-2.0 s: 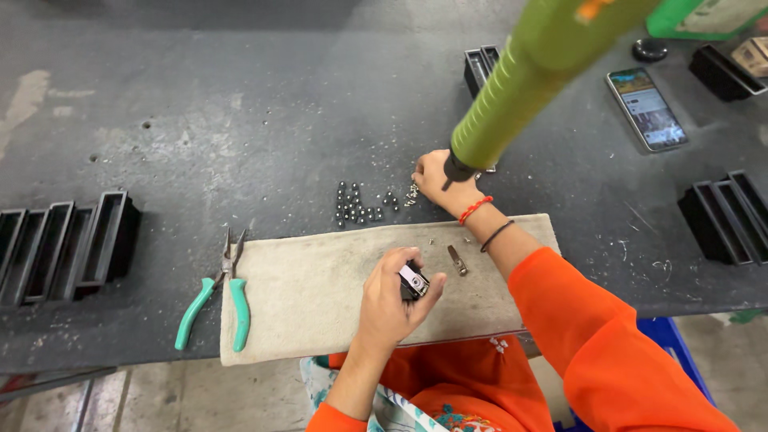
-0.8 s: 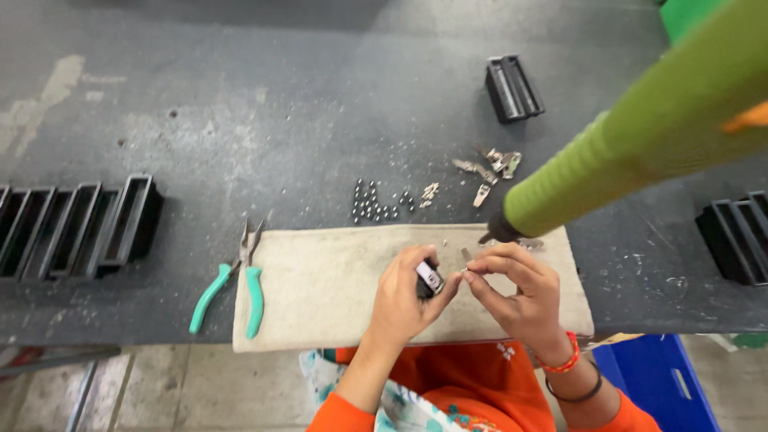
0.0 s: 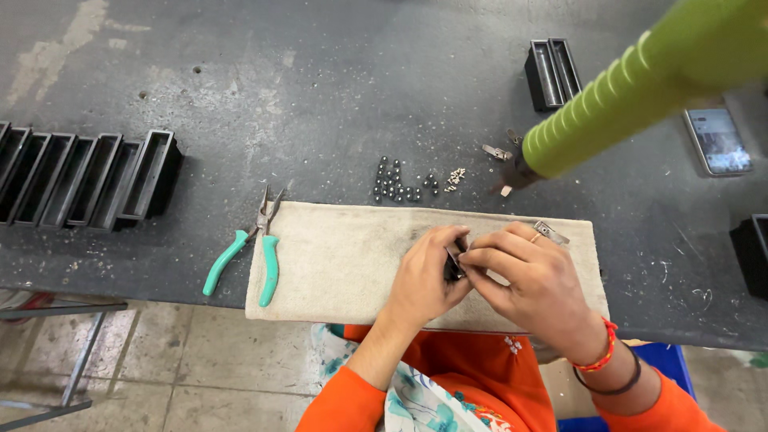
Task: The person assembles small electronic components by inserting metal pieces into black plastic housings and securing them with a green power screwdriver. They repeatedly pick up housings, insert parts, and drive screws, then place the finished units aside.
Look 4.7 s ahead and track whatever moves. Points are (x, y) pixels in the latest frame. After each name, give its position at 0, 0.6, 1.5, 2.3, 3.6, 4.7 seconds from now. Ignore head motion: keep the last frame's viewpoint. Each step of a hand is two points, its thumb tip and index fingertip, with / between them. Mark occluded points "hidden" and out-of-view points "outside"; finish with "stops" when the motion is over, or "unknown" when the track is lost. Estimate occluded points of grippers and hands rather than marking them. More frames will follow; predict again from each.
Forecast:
green power screwdriver: (636, 84) (636, 84) (636, 84) (636, 84) (636, 84) (719, 84)
left hand: (470, 269)/(462, 229) (469, 273)/(462, 226) (486, 261)/(462, 225) (483, 264)/(466, 221) (490, 259)/(464, 220) (482, 249)/(453, 216)
right hand: (470, 270)/(468, 257) (472, 273)/(468, 261) (642, 290)/(682, 270) (480, 266)/(473, 252) (547, 266)/(555, 249) (578, 147)/(638, 81)

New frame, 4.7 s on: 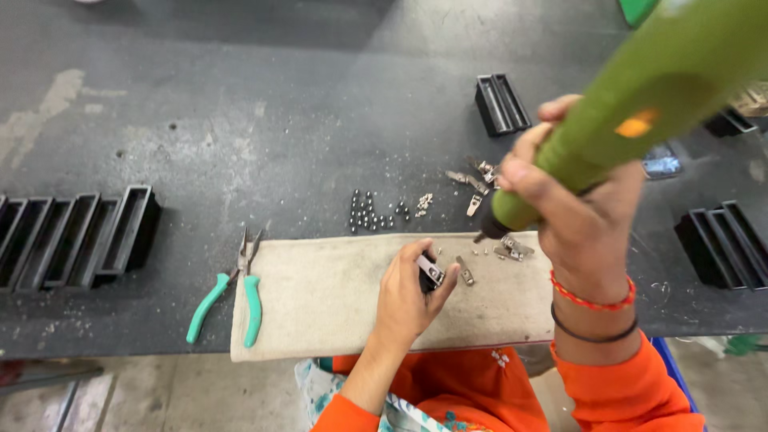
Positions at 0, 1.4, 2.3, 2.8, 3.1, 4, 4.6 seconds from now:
green power screwdriver: (624, 108) (602, 244) (588, 262) (593, 274) (582, 226) (521, 83) (521, 83)
black housing with metal clip: (428, 274) (442, 270) (453, 279) (459, 290) (444, 272) (449, 278) (366, 294)
left hand: (456, 268)/(425, 240) (470, 274)/(441, 238) (480, 279)/(451, 247) (482, 284)/(454, 255) (475, 277)/(437, 232) (466, 282)/(441, 241) (302, 263)/(328, 260)
right hand: (515, 170)/(552, 113) (610, 246)/(605, 223) (635, 268)/(636, 281) (654, 285)/(661, 299) (610, 224)/(594, 186) (479, 287)/(480, 277) (463, 325)/(455, 316)

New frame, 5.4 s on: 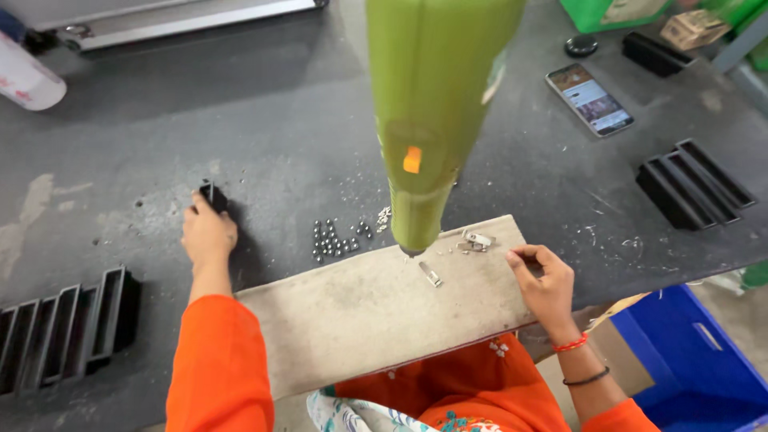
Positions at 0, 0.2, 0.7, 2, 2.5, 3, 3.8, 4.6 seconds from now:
black housing with metal clip: (214, 202) (210, 218) stops
black plastic housing: (428, 112) (428, 112) (428, 112) (428, 112) (428, 112) (428, 112) (428, 112) (404, 180)
bunch of three black housings: (694, 185) (694, 185) (694, 185) (694, 185) (694, 185) (694, 185) (635, 180) (566, 143)
left hand: (228, 206)/(192, 183) (206, 185)/(182, 175) (304, 304)/(274, 197) (430, 270)/(368, 134) (398, 329)/(312, 158) (396, 340)/(382, 317) (408, 323)/(399, 315) (416, 321)/(404, 313)
right hand: (513, 253)/(517, 250) (586, 241)/(583, 231) (492, 150)/(478, 137) (233, 69)/(232, 68) (523, 68)/(512, 71) (613, 164)/(611, 160) (611, 199)/(640, 183) (443, 109)/(453, 105)

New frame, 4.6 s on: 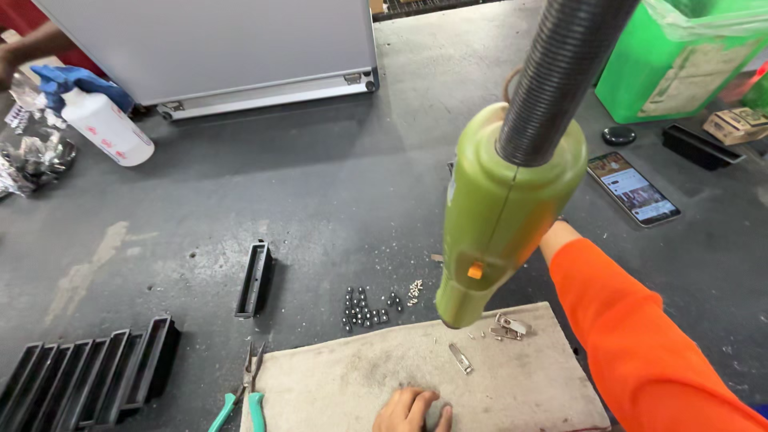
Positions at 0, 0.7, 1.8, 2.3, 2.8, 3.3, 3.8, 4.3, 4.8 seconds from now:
green power screwdriver: (498, 216) (498, 216) (498, 216) (498, 216) (498, 216) (498, 216) (498, 216) (498, 216) (540, 186)
black plastic housing: (440, 258) (415, 320) (407, 376) (415, 390) (398, 364) (398, 364) (398, 364) (408, 380) (423, 375)
bunch of three black housings: (585, 255) (438, 224) stops
flat metal clip: (460, 358) hidden (494, 347) (511, 330) hidden hidden hidden hidden hidden
left hand: (444, 407)/(432, 396) (420, 397)/(375, 354) (443, 397)/(413, 354) (427, 364)/(415, 342) (452, 343)/(455, 333) (457, 337)/(452, 318) (454, 382)/(448, 369) (441, 424)/(381, 345) (414, 361)/(382, 317)
right hand: (482, 187)/(493, 182) (441, 321)/(436, 307) (498, 354)/(504, 342) (526, 343)/(517, 314) (531, 332)/(528, 317) (473, 347)/(466, 330) (474, 347)/(476, 341) (500, 305)/(502, 301) (443, 242)/(454, 214)

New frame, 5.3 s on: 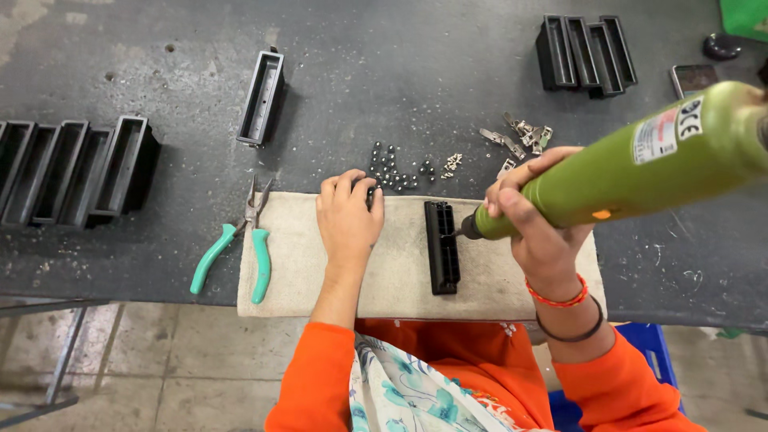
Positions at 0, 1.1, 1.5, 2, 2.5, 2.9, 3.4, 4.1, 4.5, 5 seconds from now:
green power screwdriver: (624, 168) (595, 168) (632, 157) (648, 168) (622, 174) (615, 176) (596, 192) (625, 174) (621, 181) (628, 170)
left hand: (378, 192)/(372, 183) (371, 185)/(366, 175) (433, 222)/(430, 211) (443, 242)/(445, 231) (442, 245)/(445, 234) (445, 245)/(446, 234) (448, 245)/(449, 236) (448, 243)/(449, 235) (449, 243)/(450, 236) (455, 256)/(441, 227)
right hand: (508, 192)/(536, 168) (485, 190)/(514, 171) (513, 182)/(544, 162) (532, 185)/(560, 169) (509, 190)/(539, 171) (512, 189)/(542, 173) (497, 195)/(530, 171) (530, 188)/(557, 169) (522, 193)/(548, 175) (530, 191)/(555, 169)

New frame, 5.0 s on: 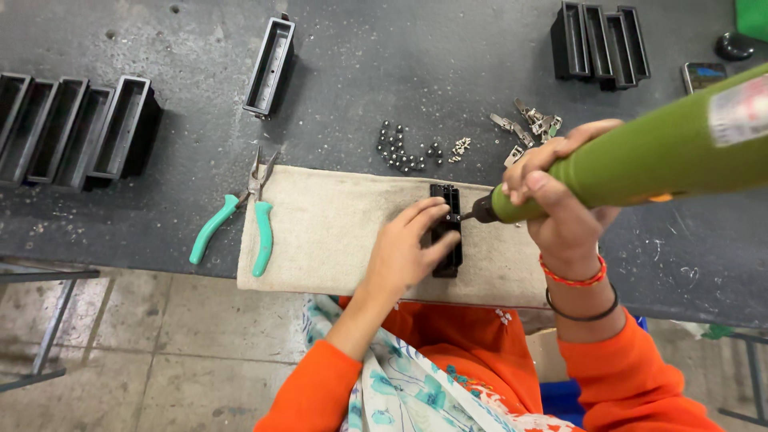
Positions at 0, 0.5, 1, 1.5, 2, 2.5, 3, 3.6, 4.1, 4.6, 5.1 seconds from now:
green power screwdriver: (642, 156) (627, 161) (613, 157) (632, 116) outside outside outside (766, 131) outside outside outside
black plastic housing: (445, 230) (445, 228) (446, 228) (446, 229) (447, 218) (476, 210) (476, 209) (469, 210) (449, 215) (449, 230) (450, 230)
left hand: (457, 241)/(444, 211) (465, 270)/(436, 211) (465, 271)/(438, 213) (466, 264)/(434, 219) (452, 230)/(450, 199) (493, 236)/(479, 203) (494, 234)/(480, 203) (489, 235)/(474, 205) (464, 238)/(456, 203) (470, 234)/(450, 207) (467, 235)/(449, 208)
right hand: (540, 175)/(567, 153) (532, 175)/(558, 154) (524, 175)/(548, 153) (516, 159)/(542, 126) (628, 154)/(660, 132) (633, 178)/(669, 144) (613, 183)/(644, 150) (599, 176)/(628, 147) (622, 164)/(620, 95) (533, 163)/(530, 153) (503, 174)/(506, 162)

